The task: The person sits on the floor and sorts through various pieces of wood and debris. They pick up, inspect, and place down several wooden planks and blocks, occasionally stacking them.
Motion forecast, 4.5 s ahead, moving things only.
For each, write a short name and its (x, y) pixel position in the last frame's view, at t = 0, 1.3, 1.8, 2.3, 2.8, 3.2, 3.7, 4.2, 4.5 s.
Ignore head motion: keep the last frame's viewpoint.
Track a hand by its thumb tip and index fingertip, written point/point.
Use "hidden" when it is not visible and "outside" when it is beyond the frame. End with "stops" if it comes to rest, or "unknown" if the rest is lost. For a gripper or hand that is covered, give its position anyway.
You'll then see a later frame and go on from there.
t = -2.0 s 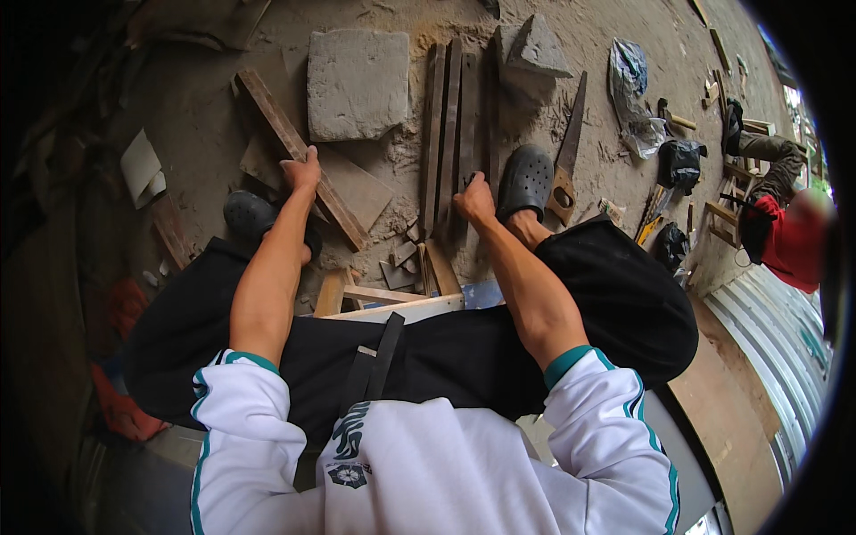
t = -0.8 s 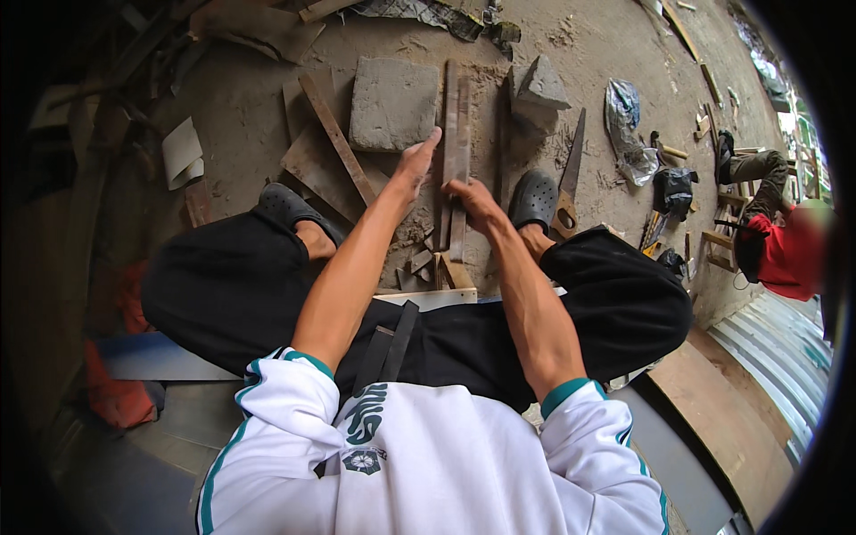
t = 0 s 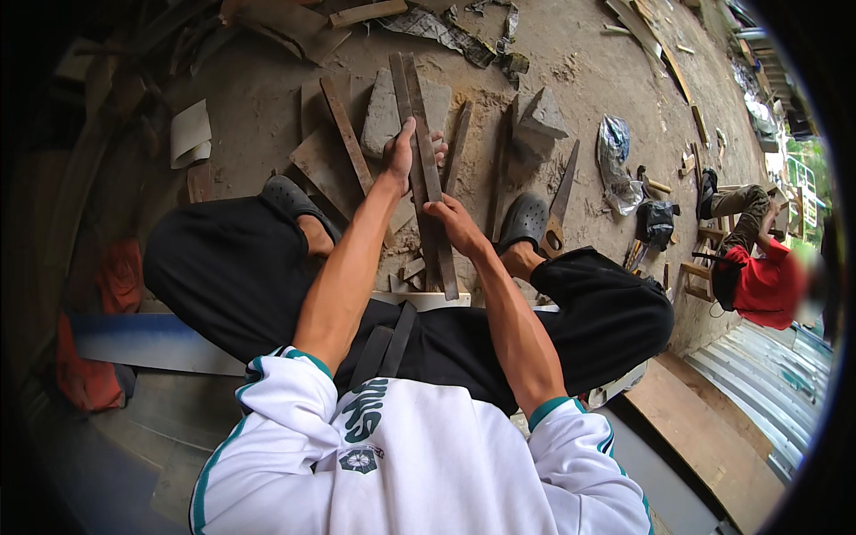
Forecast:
dark wooden batten: (416, 174) (410, 176) (387, 186) (384, 189) (391, 174) (403, 153) (418, 115) (405, 154) (409, 161)
dark wooden batten: (431, 174) (423, 176) (403, 184) (398, 186) (406, 171) (416, 149) (493, 88) (536, 144) (531, 155)
left hand: (411, 118)/(426, 126) (415, 127)/(426, 133) (371, 119)/(395, 140) (357, 129)/(383, 149) (372, 125)/(394, 149) (393, 109)/(410, 135) (396, 94)/(408, 100) (389, 136)/(393, 137) (393, 137)/(399, 140)
right hand: (427, 205)/(423, 206) (420, 205)/(412, 213) (405, 218)/(414, 220) (390, 231)/(411, 220) (395, 211)/(423, 192) (411, 196)/(429, 176) (480, 114)/(478, 111) (483, 156)/(484, 140) (483, 162)/(480, 154)

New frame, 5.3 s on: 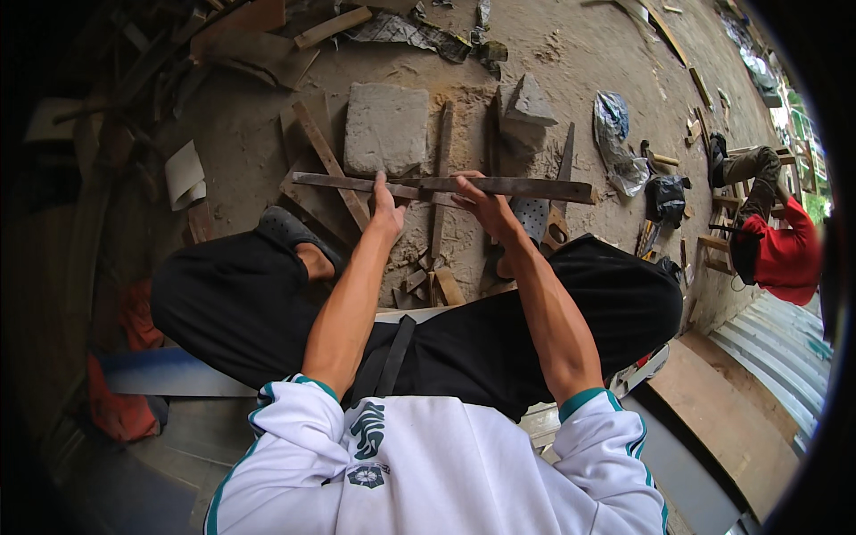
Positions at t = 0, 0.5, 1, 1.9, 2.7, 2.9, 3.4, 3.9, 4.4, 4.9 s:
dark wooden batten: (391, 190) (401, 187) (403, 187) (405, 187) (401, 187) (403, 187) (401, 186) (392, 169) (371, 172) (362, 163)
dark wooden batten: (506, 187) (487, 177) (493, 176) (490, 176) (491, 172) (492, 172) (491, 170) (484, 118) (405, 182) (379, 161)
left hand: (386, 172)/(388, 182) (420, 185)/(406, 188) (419, 184)/(408, 187) (415, 181)/(386, 196) (415, 185)/(380, 196) (414, 181)/(385, 194) (414, 180)/(384, 194) (399, 162)/(398, 165) (359, 139)/(375, 142) (350, 140)/(372, 144)
right hand: (460, 180)/(454, 176) (469, 175)/(465, 175) (477, 176)/(472, 176) (475, 177)/(472, 177) (478, 170)/(470, 174) (479, 170)/(470, 175) (479, 168)/(470, 174) (461, 118)/(466, 129) (382, 152)/(394, 148) (363, 146)/(375, 134)

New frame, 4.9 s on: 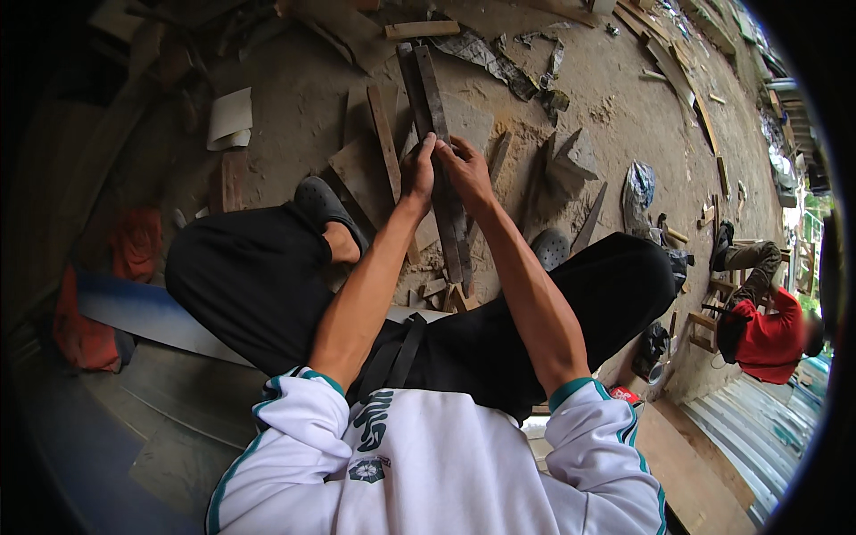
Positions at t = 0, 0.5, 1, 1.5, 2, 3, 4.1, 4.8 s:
dark wooden batten: (429, 160) (434, 166) (429, 178) (442, 177) (448, 179) (419, 181) (386, 157) (364, 164)
dark wooden batten: (445, 163) (450, 168) (445, 177) (457, 178) (464, 176) (433, 173) (396, 146) (383, 153)
left hand: (427, 135)/(443, 145) (426, 112)/(435, 127) (408, 93)/(429, 94) (437, 99)/(452, 103) (451, 104)/(466, 110) (408, 101)/(404, 109) (334, 140)/(393, 129) (324, 162)/(373, 144)
right hand: (438, 144)/(446, 138) (444, 149)/(446, 137) (444, 179)/(446, 160) (454, 186)/(458, 163) (459, 190)/(463, 163) (471, 197)/(463, 203) (467, 224)/(487, 204) (463, 212)/(472, 177)

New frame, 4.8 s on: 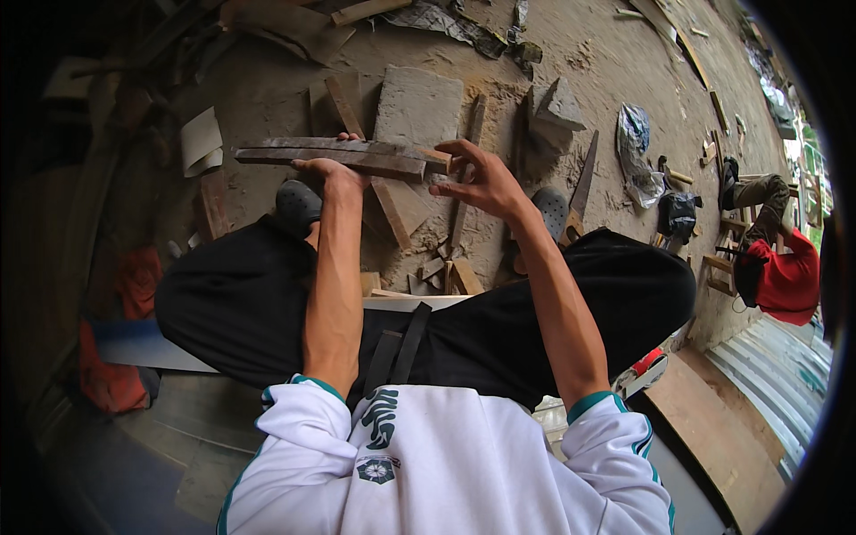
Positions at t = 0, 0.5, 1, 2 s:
right hand: (436, 192)/(442, 153) (434, 174)/(431, 148) (445, 185)/(445, 161) (445, 187)/(439, 157)

